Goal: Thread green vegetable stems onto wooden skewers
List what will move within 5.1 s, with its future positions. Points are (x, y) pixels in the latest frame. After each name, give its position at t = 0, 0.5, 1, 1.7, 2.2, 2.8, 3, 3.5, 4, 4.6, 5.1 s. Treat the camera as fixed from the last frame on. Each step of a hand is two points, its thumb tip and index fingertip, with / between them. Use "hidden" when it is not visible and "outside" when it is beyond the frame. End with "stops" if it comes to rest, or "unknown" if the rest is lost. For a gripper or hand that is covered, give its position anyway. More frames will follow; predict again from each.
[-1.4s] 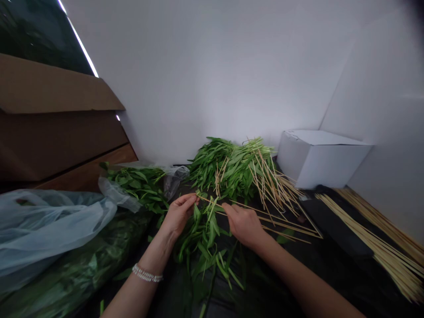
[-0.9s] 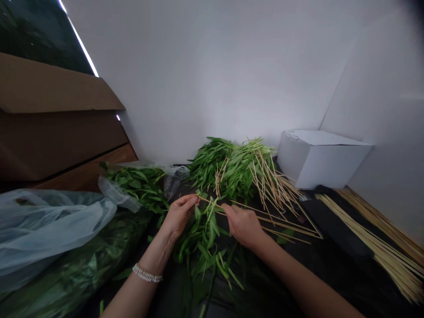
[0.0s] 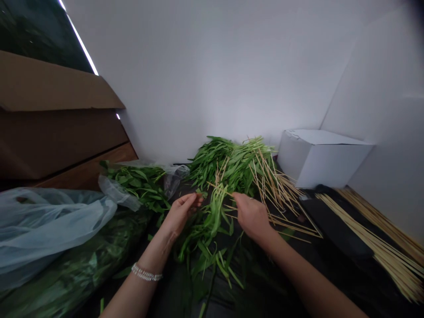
wooden skewer threaded with greens: (227, 193) (237, 186) (233, 189) (220, 198) (217, 203) stops
leafy green stem: hidden (195, 227) (196, 226) (190, 219) (193, 222) stops
left hand: (199, 196)/(201, 197) (202, 210)/(206, 206) (200, 216)/(208, 206) (199, 198)/(198, 192) (201, 199)/(202, 195) (198, 198)/(199, 194) stops
right hand: (239, 203)/(232, 198) (247, 195)/(241, 192) (243, 196)/(238, 195) (234, 206)/(228, 204) (231, 212)/(226, 210) (231, 212)/(225, 209) (231, 213)/(226, 210) (230, 213)/(224, 209) (230, 213)/(224, 210) stops

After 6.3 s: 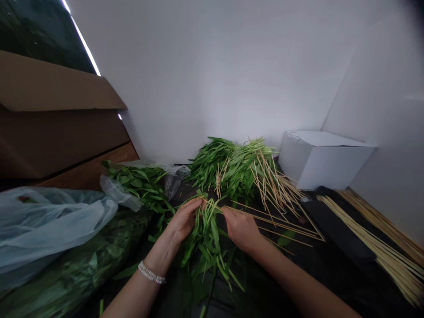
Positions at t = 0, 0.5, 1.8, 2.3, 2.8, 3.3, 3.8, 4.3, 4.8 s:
wooden skewer threaded with greens: (216, 207) (216, 203) (216, 206) (215, 206) (216, 207) (216, 205) (241, 182) (236, 184) (232, 187)
leafy green stem: hidden hidden hidden hidden hidden hidden hidden (194, 235) (192, 224)
left hand: (204, 202)/(204, 199) (200, 197)/(202, 196) (202, 199)/(202, 196) (202, 200)/(202, 198) (201, 201)/(200, 200) (202, 200)/(202, 200) (210, 216)/(207, 216) (201, 234)/(200, 233) (199, 204)/(199, 206)
right hand: (228, 217)/(221, 211) (231, 213)/(224, 208) (229, 214)/(223, 210) (229, 216)/(222, 212) (228, 216)/(222, 212) (231, 213)/(224, 209) (252, 191)/(247, 188) (246, 195)/(241, 192) (243, 198)/(237, 195)

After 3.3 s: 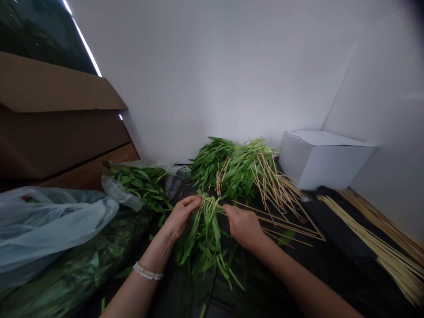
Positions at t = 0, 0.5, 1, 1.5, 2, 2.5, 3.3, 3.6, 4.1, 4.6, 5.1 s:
wooden skewer threaded with greens: (217, 205) (241, 181) (236, 184) (232, 187) (215, 203) (215, 204) (215, 204) (215, 205) (215, 207) (214, 207) (226, 190)
leafy green stem: hidden hidden (195, 235) (192, 223) (196, 221) (196, 220) (198, 212) (198, 212) (199, 214) (200, 214) hidden
left hand: (202, 200)/(202, 199) (210, 216)/(207, 216) (201, 233)/(201, 232) (199, 203)/(199, 205) (197, 197)/(198, 194) (199, 197)/(198, 194) (199, 198)/(198, 194) (200, 199)/(198, 196) (201, 199)/(199, 196) (201, 201)/(200, 199) (195, 196)/(195, 196)
right hand: (231, 213)/(224, 209) (252, 191)/(247, 188) (246, 194)/(241, 191) (243, 197)/(237, 194) (231, 212)/(224, 210) (231, 213)/(225, 211) (231, 214)/(224, 211) (231, 214)/(224, 211) (230, 216)/(223, 212) (229, 217)/(222, 213) (240, 202)/(234, 198)

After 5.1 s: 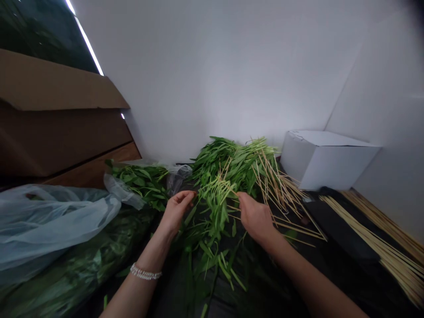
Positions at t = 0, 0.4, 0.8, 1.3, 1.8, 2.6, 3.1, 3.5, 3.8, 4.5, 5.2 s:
wooden skewer threaded with greens: (228, 190) (235, 186) (233, 188) (232, 189) (231, 190) (219, 201) (215, 207) stops
leafy green stem: hidden (190, 247) (190, 247) (190, 245) (198, 226) (185, 220) (188, 215) (186, 222) (182, 225) stops
left hand: (197, 195)/(197, 195) (209, 234)/(206, 229) (192, 212)/(197, 204) (199, 234)/(192, 234) (190, 227)/(201, 222) (198, 199)/(199, 192) (191, 192)/(191, 187) (200, 199)/(200, 193) (193, 190)/(202, 192) (179, 188)/(193, 190) (180, 201)/(185, 198)
right hand: (242, 202)/(236, 198) (246, 196)/(242, 192) (245, 197)/(240, 194) (244, 198)/(239, 195) (242, 198)/(238, 196) (233, 210)/(227, 208) (229, 214)/(225, 215) stops

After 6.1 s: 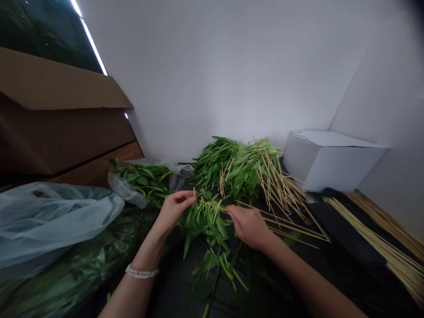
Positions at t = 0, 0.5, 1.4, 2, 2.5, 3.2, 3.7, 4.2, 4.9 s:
wooden skewer threaded with greens: (217, 206) (218, 205) (217, 207) (217, 206) (216, 208) (218, 207) (203, 189) (214, 169) (193, 170)
left hand: (199, 198)/(196, 194) (203, 201)/(202, 197) (204, 205)/(203, 205) (202, 203)/(201, 201) (203, 205)/(201, 203) (209, 210)/(209, 199) (181, 186)/(180, 184) (207, 196)/(208, 193) (214, 186)/(213, 189)
right hand: (232, 215)/(227, 214) (233, 213)/(228, 214) (233, 216)/(228, 216) (234, 216)/(227, 215) (233, 218)/(226, 217) (231, 216)/(225, 214) (239, 205)/(234, 203) (237, 202)/(233, 204) (236, 203)/(231, 201)

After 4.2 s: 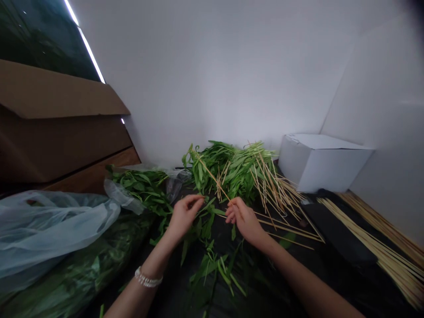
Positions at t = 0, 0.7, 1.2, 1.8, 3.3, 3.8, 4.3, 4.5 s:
wooden skewer threaded with greens: (209, 173) (189, 175) (217, 151) (229, 157) stops
leafy green stem: hidden hidden hidden hidden (188, 223) (199, 225) stops
left hand: (204, 200)/(205, 197) (210, 190)/(210, 193) (215, 171)/(216, 175) (224, 165)/(223, 165) (193, 208)/(191, 210) (202, 211)/(203, 208) stops
right hand: (234, 205)/(229, 208) (232, 206)/(227, 204) (222, 220)/(220, 212) (222, 222)/(222, 219) (231, 217)/(230, 219) (227, 221)/(225, 221) (230, 219)/(225, 216) (226, 221)/(221, 218)

